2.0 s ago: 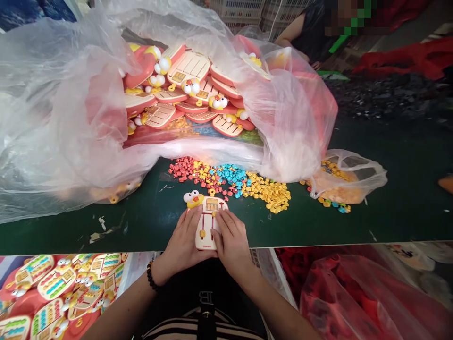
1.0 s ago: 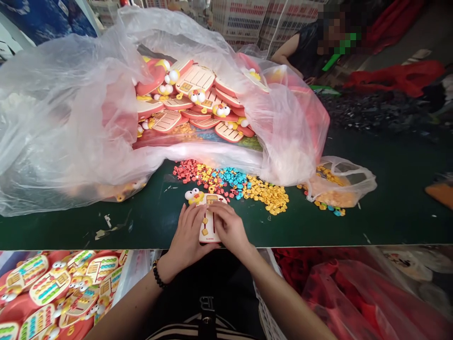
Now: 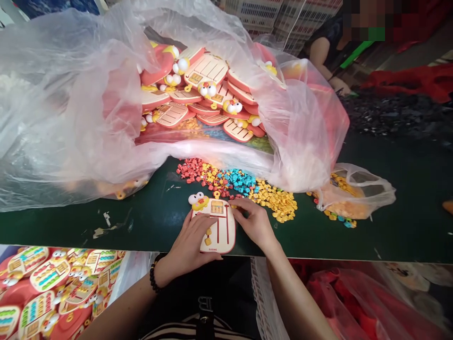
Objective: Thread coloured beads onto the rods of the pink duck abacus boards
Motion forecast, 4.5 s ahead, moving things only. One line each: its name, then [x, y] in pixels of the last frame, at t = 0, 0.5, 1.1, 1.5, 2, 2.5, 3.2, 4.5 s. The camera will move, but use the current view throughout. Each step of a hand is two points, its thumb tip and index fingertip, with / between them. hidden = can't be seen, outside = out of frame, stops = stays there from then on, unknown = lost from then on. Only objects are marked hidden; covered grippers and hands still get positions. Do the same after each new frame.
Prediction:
blue bead: hidden hidden hidden hidden hidden hidden [227, 215] [215, 229]
left hand: [219, 255]/[218, 220] [218, 252]/[218, 223] [218, 253]/[214, 214] [218, 248]/[212, 211] [227, 251]/[218, 216] [224, 247]/[215, 217] [230, 252]/[227, 215] [216, 258]/[218, 226]
right hand: [232, 206]/[226, 202] [222, 213]/[221, 198] [216, 232]/[219, 211] [228, 221]/[221, 202] [242, 203]/[238, 197] [220, 216]/[218, 203] [247, 198]/[242, 195] [218, 224]/[215, 205]

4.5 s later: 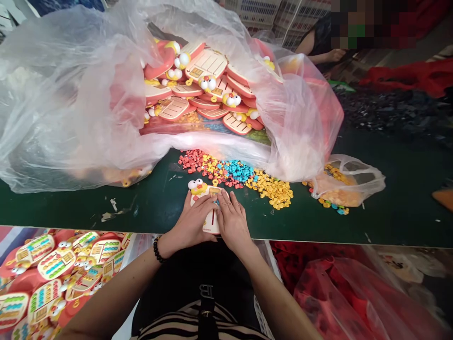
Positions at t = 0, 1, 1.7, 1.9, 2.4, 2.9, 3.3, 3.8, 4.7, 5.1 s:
blue bead: [217, 203] hidden [215, 220] stops
blue bead: hidden hidden hidden hidden [213, 199] [214, 207] [215, 214] stops
left hand: [217, 240]/[219, 211] [221, 233]/[211, 196] [217, 232]/[215, 202] [216, 231]/[215, 205] [216, 231]/[214, 206] [218, 229]/[213, 204] [217, 229]/[213, 205] [217, 226]/[214, 203] [216, 230]/[220, 199] [224, 230]/[222, 198]
right hand: [219, 209]/[216, 192] [213, 203]/[209, 196] [222, 201]/[215, 197] [217, 197]/[209, 196] [216, 199]/[208, 193] [215, 203]/[208, 199] [239, 176]/[233, 175] [221, 203]/[214, 193] [240, 175]/[235, 171] [224, 184]/[217, 184]

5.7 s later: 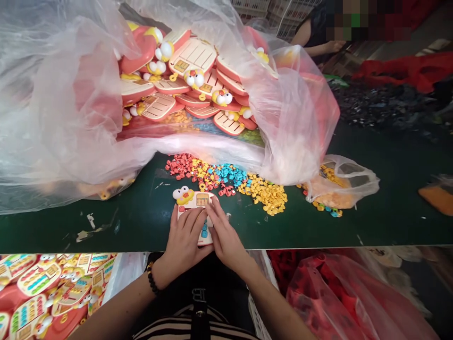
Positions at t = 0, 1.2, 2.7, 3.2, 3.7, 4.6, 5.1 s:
large clear plastic bag of abacus boards: [159, 102] [159, 102] [149, 107] hidden hidden [157, 103] [157, 103]
left hand: [209, 235]/[207, 212] [214, 238]/[208, 213] stops
right hand: [210, 227]/[202, 205] [241, 176]/[234, 170] [244, 139]/[246, 134] unknown

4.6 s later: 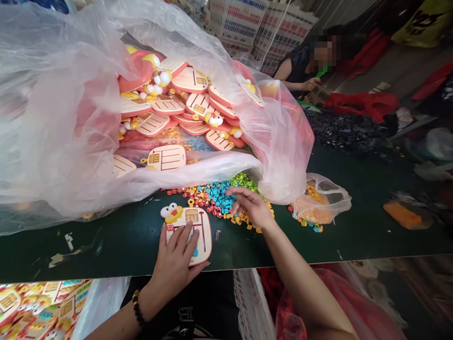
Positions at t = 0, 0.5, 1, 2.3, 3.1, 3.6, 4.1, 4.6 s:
green bead: hidden [216, 220] [200, 211] [204, 250] stops
right hand: [235, 194]/[225, 192] [229, 222]/[223, 218] [204, 213]/[199, 210] [211, 222]/[199, 222] [201, 216]/[194, 213] [242, 196]/[236, 193] [202, 212]/[196, 214] [244, 229]/[238, 225]

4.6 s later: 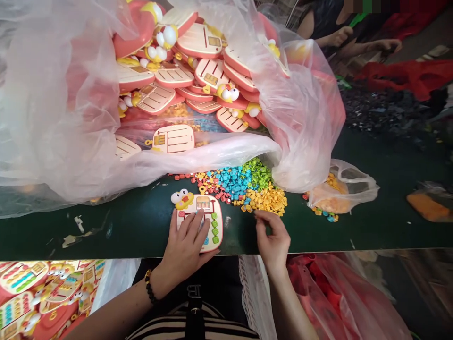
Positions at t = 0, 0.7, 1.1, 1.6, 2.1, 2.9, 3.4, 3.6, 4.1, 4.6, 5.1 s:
yellow bead: hidden hidden hidden [276, 211] [284, 195] [220, 237] [222, 260] [218, 258] [220, 201] [215, 200] [223, 196]
left hand: [217, 245]/[210, 221] [217, 245]/[211, 221] [217, 246]/[211, 222] [217, 246]/[211, 222] [219, 247]/[211, 222] [221, 239]/[219, 242] [226, 257]/[220, 262] [223, 255]/[216, 261] [208, 237]/[209, 226] [211, 243]/[206, 210] [210, 242]/[207, 211]
right hand: [258, 219]/[251, 214] [273, 219]/[270, 216] [269, 215]/[267, 214] [278, 211]/[274, 209] [283, 200]/[278, 193] [222, 242]/[220, 242] [221, 260]/[219, 252] [219, 258]/[215, 252] [222, 202]/[216, 200] [217, 200]/[213, 197] [224, 198]/[221, 195]

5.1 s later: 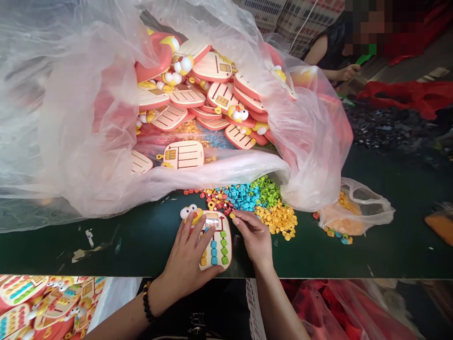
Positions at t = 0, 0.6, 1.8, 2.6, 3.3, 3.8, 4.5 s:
yellow bead: [232, 215] [226, 219] [221, 216] [220, 215] [220, 215] [221, 216] [225, 223]
left hand: [217, 262]/[214, 229] [218, 263]/[215, 228] [219, 262]/[215, 228] [219, 262]/[215, 227] [217, 261]/[215, 227] [218, 263]/[215, 227] [219, 274]/[217, 243]
right hand: [233, 217]/[230, 213] [228, 219]/[224, 215] [224, 219]/[218, 213] [225, 217]/[217, 212] [228, 220]/[217, 215] [220, 213]/[217, 215] [222, 222]/[219, 218]

